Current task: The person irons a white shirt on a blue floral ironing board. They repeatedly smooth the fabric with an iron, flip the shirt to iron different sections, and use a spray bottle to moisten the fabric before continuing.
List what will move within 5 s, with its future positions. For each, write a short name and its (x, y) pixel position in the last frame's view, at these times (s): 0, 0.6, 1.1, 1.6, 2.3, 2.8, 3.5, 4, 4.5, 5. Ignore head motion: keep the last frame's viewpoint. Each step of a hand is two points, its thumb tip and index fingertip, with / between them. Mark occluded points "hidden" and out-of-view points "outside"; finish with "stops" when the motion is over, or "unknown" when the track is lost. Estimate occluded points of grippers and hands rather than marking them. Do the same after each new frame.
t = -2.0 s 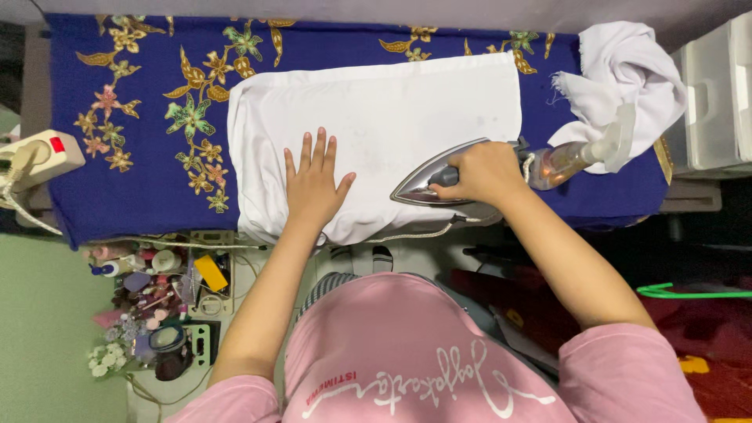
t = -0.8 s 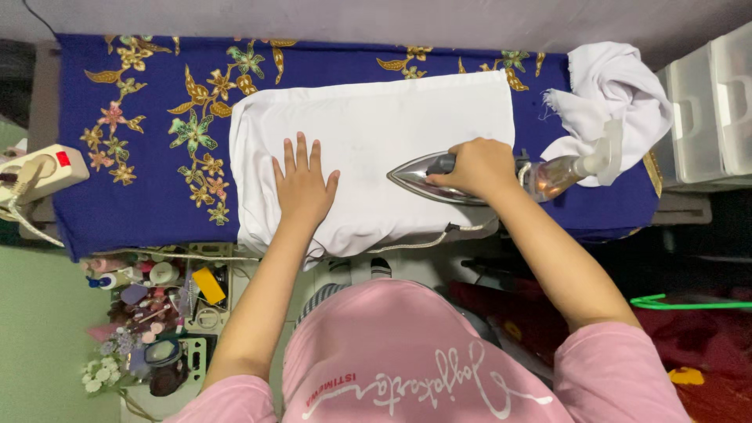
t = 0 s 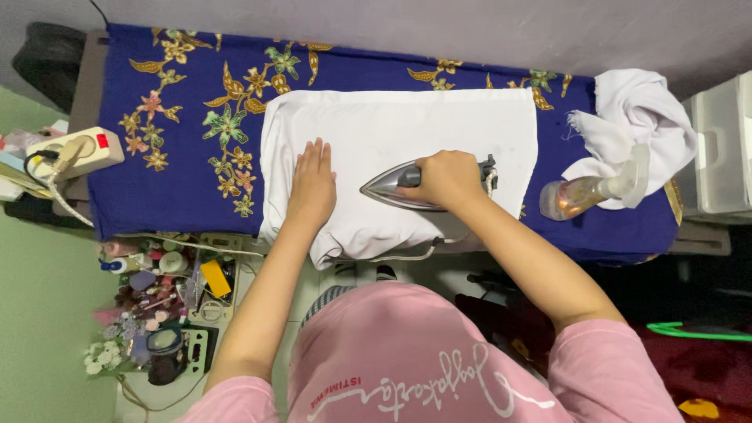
grey and chrome clothes iron: (423, 184) (434, 172) (433, 170) (472, 144) (484, 175) (466, 160) (481, 164) (482, 154) (489, 141) (492, 139)
left hand: (332, 174)/(325, 144) (348, 184)/(328, 147) (347, 184)/(328, 146) (346, 186)/(336, 149) (408, 190)/(392, 147) (388, 148)/(380, 122) (400, 136)/(391, 108) (417, 138)/(407, 111) (444, 134)/(439, 102) (447, 126)/(441, 97)
right hand: (399, 192)/(421, 175) (414, 182)/(439, 158) (437, 178)/(445, 147) (475, 125)/(493, 113) (490, 143)/(494, 158) (466, 129)/(474, 145) (481, 135)/(492, 151) (489, 118)/(495, 138) (495, 106)/(502, 123) (499, 104)/(508, 122)

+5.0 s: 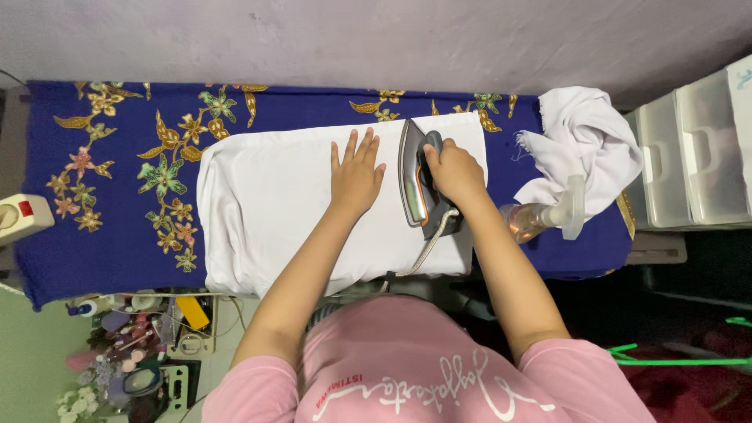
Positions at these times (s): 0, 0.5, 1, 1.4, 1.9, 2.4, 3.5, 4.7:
grey and chrome clothes iron: (427, 179) (444, 177) (462, 175) (452, 184) (402, 185) (405, 185) (426, 156) (441, 150)
left hand: (383, 167)/(375, 137) (385, 164)/(374, 134) (383, 140)/(375, 111) (381, 130)/(375, 121) (303, 187)/(285, 157) (292, 188)/(272, 157) (351, 192)/(333, 155) (380, 197)/(363, 156)
right hand: (427, 145)/(441, 160) (447, 150)/(459, 164) (473, 145)/(480, 159) (452, 175)/(469, 172) (387, 193)/(410, 170) (384, 181)/(414, 172) (411, 143)/(440, 144) (434, 132)/(463, 131)

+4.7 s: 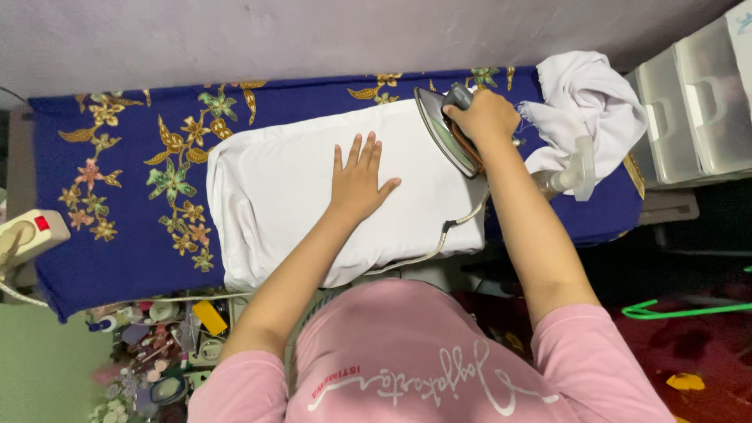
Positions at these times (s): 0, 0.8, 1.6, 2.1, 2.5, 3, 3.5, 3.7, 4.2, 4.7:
grey and chrome clothes iron: (455, 129) (455, 143) (467, 149) (473, 141) (471, 153) (467, 160) (466, 161) (467, 170) (448, 177) (448, 188)
left hand: (398, 184)/(376, 144) (407, 157)/(393, 125) (420, 161)/(403, 125) (422, 159)/(405, 124) (392, 152)/(375, 125) (373, 167)/(354, 138) (375, 186)/(359, 152) (363, 188)/(342, 154) (344, 193)/(311, 161) (373, 206)/(345, 170)
right hand: (446, 112)/(476, 108) (456, 117)/(466, 126) (468, 128)/(471, 130) (476, 116)/(480, 122) (477, 127)/(478, 132) (478, 130)/(480, 137) (477, 131)/(480, 139) (476, 143)/(480, 150) (449, 154)/(451, 157) (448, 169)/(455, 170)

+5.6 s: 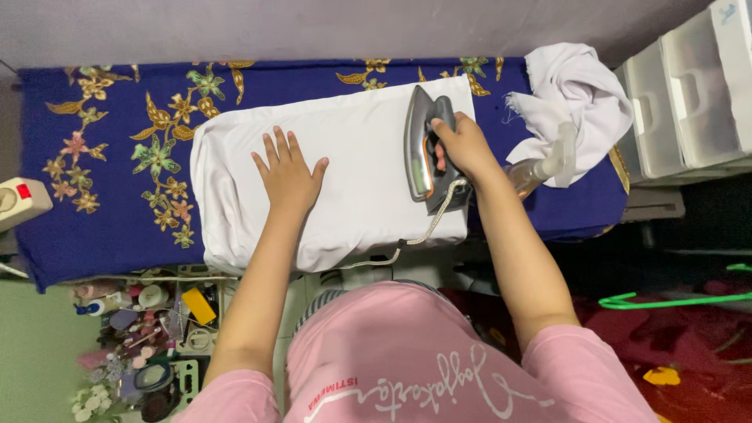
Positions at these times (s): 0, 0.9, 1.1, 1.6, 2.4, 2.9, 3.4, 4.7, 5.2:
grey and chrome clothes iron: (434, 148) (380, 140) (372, 130) (354, 131) (341, 149) (325, 142) (320, 146) (347, 162) (330, 158)
left hand: (327, 162)/(289, 133) (314, 138)/(284, 110) (306, 140)/(274, 113) (280, 141)/(241, 114) (272, 142)/(231, 115) (272, 155)/(253, 126) (253, 160)/(242, 130) (251, 167)/(244, 138) (273, 199)/(243, 149)
right hand: (434, 121)/(436, 127) (372, 115)/(378, 124) (362, 101)/(366, 110) (342, 101)/(348, 113) (330, 122)/(338, 134) (309, 113)/(318, 126) (303, 119)/(313, 131) (326, 165)/(345, 146) (308, 160)/(333, 143)

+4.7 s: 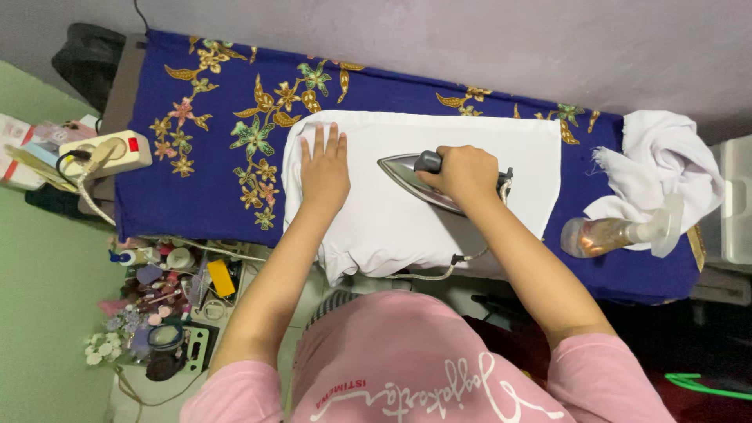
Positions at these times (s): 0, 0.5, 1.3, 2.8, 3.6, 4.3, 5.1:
grey and chrome clothes iron: (439, 180) (424, 172) (418, 188) (411, 211) (451, 212) (472, 211) (464, 210)
left hand: (337, 162)/(339, 134) (352, 198)/(337, 144) (348, 202)/(337, 141) (341, 236)/(336, 162) (338, 234)/(344, 168) (338, 235)/(348, 167) (375, 182)/(358, 146)
right hand: (419, 178)/(441, 165) (404, 169)/(429, 159) (400, 191)/(423, 179) (398, 229)/(413, 206) (435, 231)/(456, 208) (455, 215)/(480, 202) (444, 217)/(467, 200)

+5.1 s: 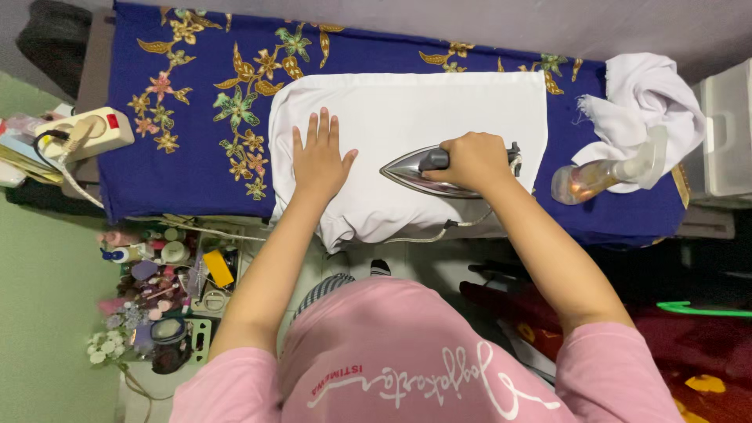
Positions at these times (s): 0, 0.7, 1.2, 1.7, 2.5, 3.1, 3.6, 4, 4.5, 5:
grey and chrome clothes iron: (444, 170) (351, 162) (350, 145) (348, 127) (352, 120) (310, 107) (311, 111) (331, 112) (360, 116) (439, 131)
white shirt: (405, 153) (397, 165) (383, 169) (380, 169) (376, 170) (380, 173) (374, 172) (373, 169) (376, 171) (364, 158)
left hand: (354, 152)/(333, 117) (278, 129)/(265, 117) (274, 116)/(262, 113) (263, 109)/(254, 100) (250, 102)/(246, 101) (253, 101)/(244, 97) (252, 94)/(247, 94) (254, 105)/(243, 102) (255, 101)/(246, 99) (364, 145)/(346, 101)
right hand: (424, 179)/(446, 160) (333, 161)/(355, 151) (330, 147)/(355, 135) (326, 128)/(355, 117) (329, 109)/(356, 102) (286, 103)/(312, 89) (292, 108)/(314, 96) (310, 107)/(334, 95) (338, 108)/(365, 100) (446, 108)/(453, 117)

